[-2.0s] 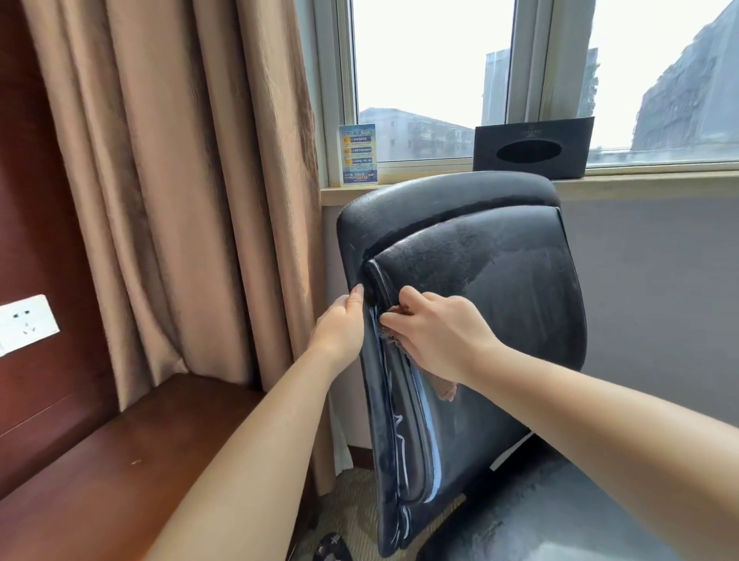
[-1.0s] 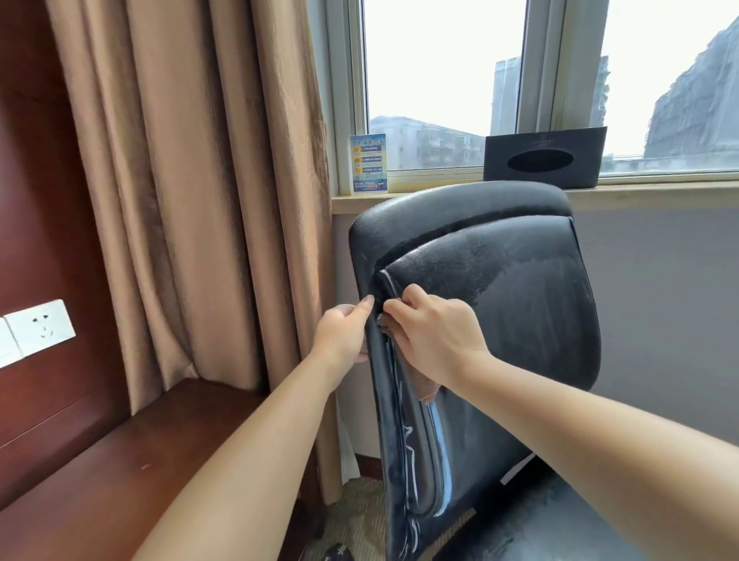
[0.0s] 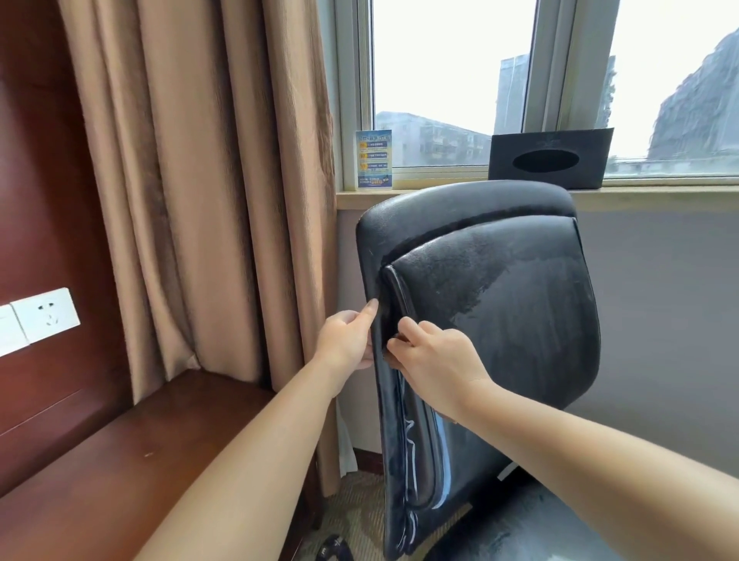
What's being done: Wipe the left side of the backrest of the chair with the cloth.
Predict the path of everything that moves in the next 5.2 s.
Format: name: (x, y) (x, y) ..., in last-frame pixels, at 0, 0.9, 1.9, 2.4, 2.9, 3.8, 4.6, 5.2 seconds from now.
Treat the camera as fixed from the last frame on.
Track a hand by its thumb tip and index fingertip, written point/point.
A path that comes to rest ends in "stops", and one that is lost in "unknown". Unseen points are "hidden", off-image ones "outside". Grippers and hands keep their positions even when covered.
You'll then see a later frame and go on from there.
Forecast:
brown and grey cloth: (395, 356) (442, 413) (441, 397) (395, 377) (453, 430) (431, 408) (444, 450) (496, 532)
black leather office chair: (501, 347) (501, 350) (505, 354) (503, 356) (503, 355) (505, 359) (497, 398) (518, 440)
left hand: (372, 296)/(373, 321) (368, 306)/(377, 319) (369, 304)/(392, 324) (369, 308)/(386, 321) (370, 308)/(386, 324) (386, 323)/(384, 326) (418, 373)/(374, 374) (450, 435)/(396, 447)
right hand: (417, 370)/(411, 362) (436, 364)/(422, 359) (414, 356)/(414, 349) (432, 388)/(419, 381) (430, 384)/(418, 378) (432, 397)/(430, 390) (441, 445)/(434, 415) (478, 495)/(485, 475)

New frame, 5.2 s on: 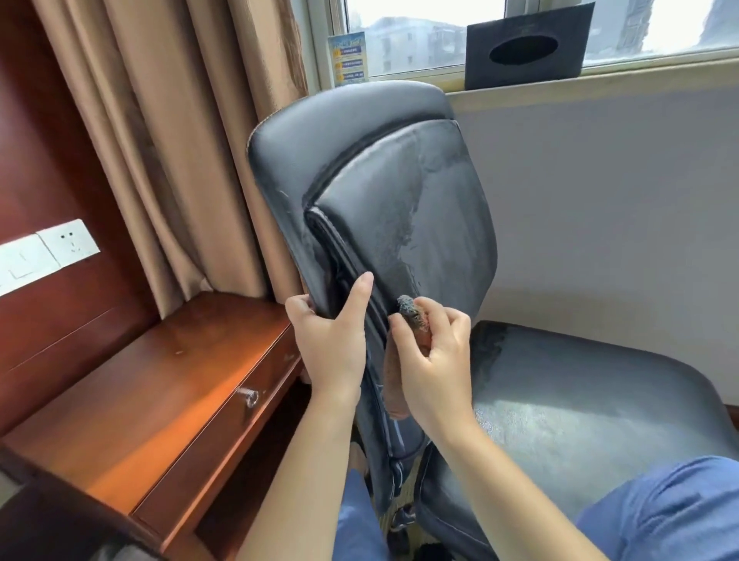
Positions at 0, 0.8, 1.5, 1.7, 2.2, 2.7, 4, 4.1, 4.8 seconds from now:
brown and grey cloth: (406, 338) (383, 313) (389, 336) (372, 294) (382, 312) (397, 342) (400, 353) (394, 341) (366, 317)
black leather office chair: (425, 275) (416, 271) (417, 267) (417, 261) (416, 267) (416, 267) (416, 268) (417, 269) (410, 269)
left hand: (370, 272)/(335, 289) (337, 292)/(341, 285) (330, 295)/(356, 284) (329, 300)/(361, 284) (333, 302)/(356, 287) (326, 308)/(344, 294) (339, 327)/(349, 319) (342, 327)/(352, 317) (336, 339)/(363, 332)
right hand: (395, 315)/(401, 303) (375, 303)/(377, 291) (385, 330)/(387, 309) (368, 290)/(372, 273) (374, 303)/(378, 287) (388, 335)/(394, 328) (394, 346)/(396, 332) (390, 337)/(391, 320) (367, 316)/(358, 309)

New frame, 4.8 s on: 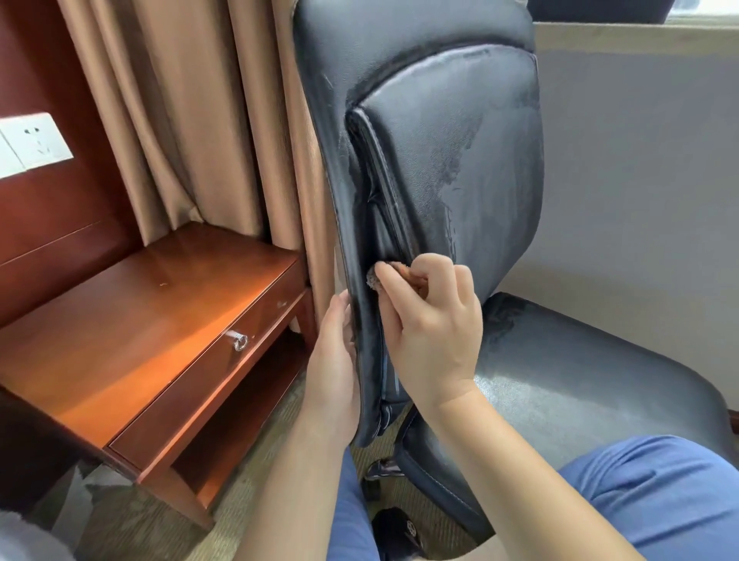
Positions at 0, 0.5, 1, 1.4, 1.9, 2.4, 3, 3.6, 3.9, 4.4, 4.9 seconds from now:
brown and grey cloth: (395, 276) (395, 269) (388, 286) (383, 311) (388, 347) (424, 332) (429, 364) (430, 346) (423, 356) (421, 313) (426, 320)
left hand: (356, 297)/(390, 293) (360, 299)/(394, 296) (352, 298)/(386, 288) (348, 296)/(382, 285) (346, 298)/(365, 283) (369, 303)/(359, 283) (381, 317)/(358, 288) (378, 330)/(368, 298) (372, 327)/(369, 298) (366, 322)/(359, 297) (384, 333)/(368, 298)
right hand: (396, 275)/(387, 266) (398, 261)/(392, 265) (398, 280)/(391, 280) (397, 318)/(389, 312) (399, 350)/(392, 348) (423, 333)/(431, 312) (421, 362)/(434, 346) (422, 338)/(430, 333) (406, 360)/(435, 328) (429, 286)/(456, 277) (421, 307)/(444, 291)

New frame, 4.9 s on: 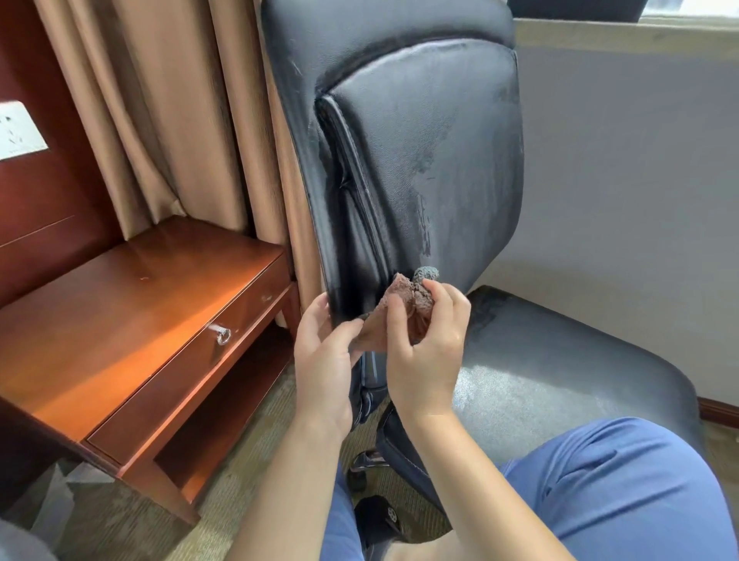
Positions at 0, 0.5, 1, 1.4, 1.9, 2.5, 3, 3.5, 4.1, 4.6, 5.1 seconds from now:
brown and grey cloth: (401, 308) (394, 310) (381, 347) (358, 260) (351, 307) (353, 351) (345, 310) (338, 278) (357, 258) (358, 322) (375, 328)
left hand: (360, 321)/(345, 287) (336, 310)/(336, 283) (336, 313)/(344, 285) (327, 306)/(337, 284) (315, 304)/(339, 288) (315, 306)/(342, 290) (318, 304)/(339, 289) (312, 304)/(337, 288) (320, 306)/(341, 289) (326, 304)/(343, 288) (336, 304)/(344, 288)
right hand: (395, 295)/(419, 280) (414, 285)/(425, 296) (381, 345)/(399, 329) (364, 248)/(376, 229) (363, 299)/(353, 290) (369, 345)/(360, 340) (373, 303)/(355, 299) (372, 274)/(354, 264) (389, 255)/(373, 235) (382, 322)/(375, 298) (390, 332)/(395, 307)

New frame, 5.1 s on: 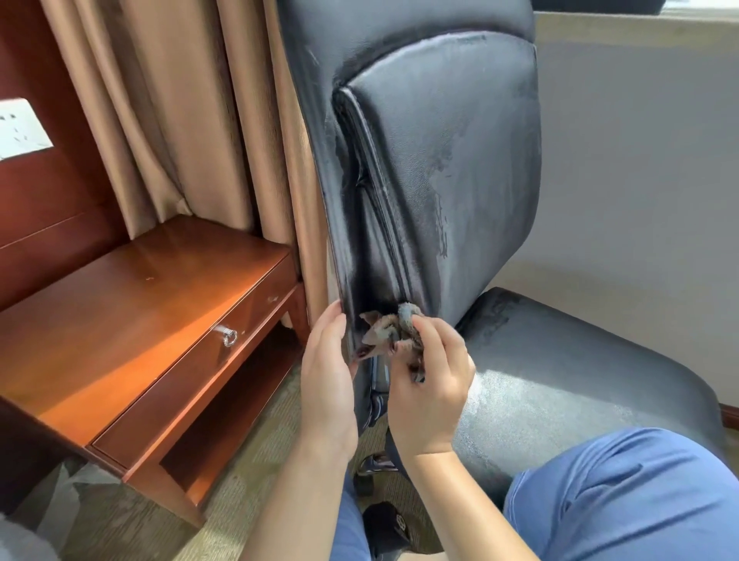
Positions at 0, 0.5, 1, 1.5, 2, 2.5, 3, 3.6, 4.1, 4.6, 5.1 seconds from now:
brown and grey cloth: (390, 334) (386, 318) (401, 329) (406, 349) (412, 372) (400, 391) (381, 404) (411, 366) (422, 351) (438, 345) (434, 370)
left hand: (350, 310)/(357, 292) (340, 294)/(357, 277) (345, 301)/(363, 285) (350, 323)/(356, 307) (349, 337)/(358, 322) (351, 342)/(358, 325) (344, 341)/(351, 326) (358, 339)/(368, 328) (352, 340)/(364, 329) (362, 342)/(361, 329) (366, 349)/(354, 326)
right hand: (406, 339)/(411, 313) (406, 322)/(406, 297) (414, 334)/(425, 303) (408, 356)/(431, 331) (405, 373)/(431, 361) (400, 400)/(419, 380) (374, 403)/(373, 394) (404, 362)/(427, 346) (417, 356)/(448, 330) (428, 348)/(450, 329) (429, 383)/(443, 353)

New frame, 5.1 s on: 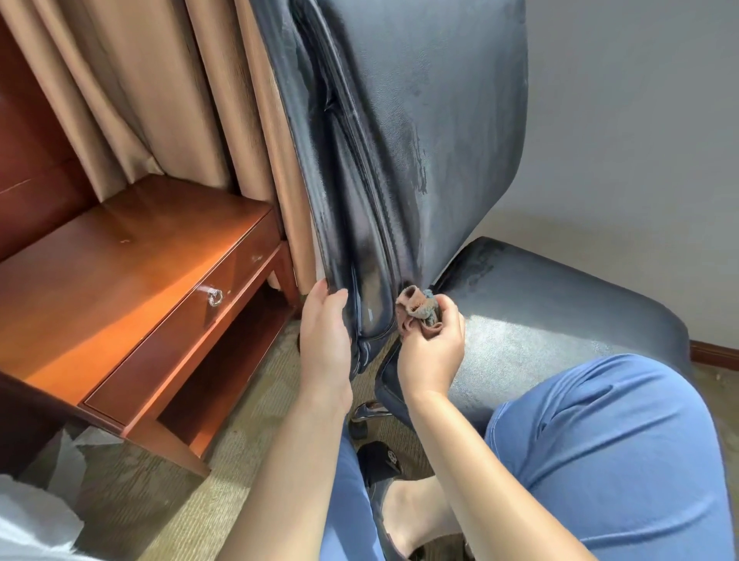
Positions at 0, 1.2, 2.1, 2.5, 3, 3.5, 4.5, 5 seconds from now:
brown and grey cloth: (418, 311) (384, 344) (398, 289) (391, 306) (374, 318) (385, 339) (365, 279) (364, 255)
black leather office chair: (430, 155) (430, 156) (432, 149) (431, 156) (424, 169) (426, 181) (437, 142) (442, 140)
left hand: (347, 290)/(336, 271) (329, 306)/(337, 287) (338, 249)/(342, 246) (333, 263)/(338, 260) (309, 298)/(341, 285) (309, 311)/(344, 300) (311, 215)/(344, 222) (321, 195)/(337, 207)
right hand: (413, 324)/(426, 294) (379, 346)/(391, 331) (393, 283)/(398, 278) (394, 318)/(391, 284) (374, 333)/(362, 297) (392, 355)/(373, 324) (364, 297)/(351, 267) (363, 273)/(352, 244)

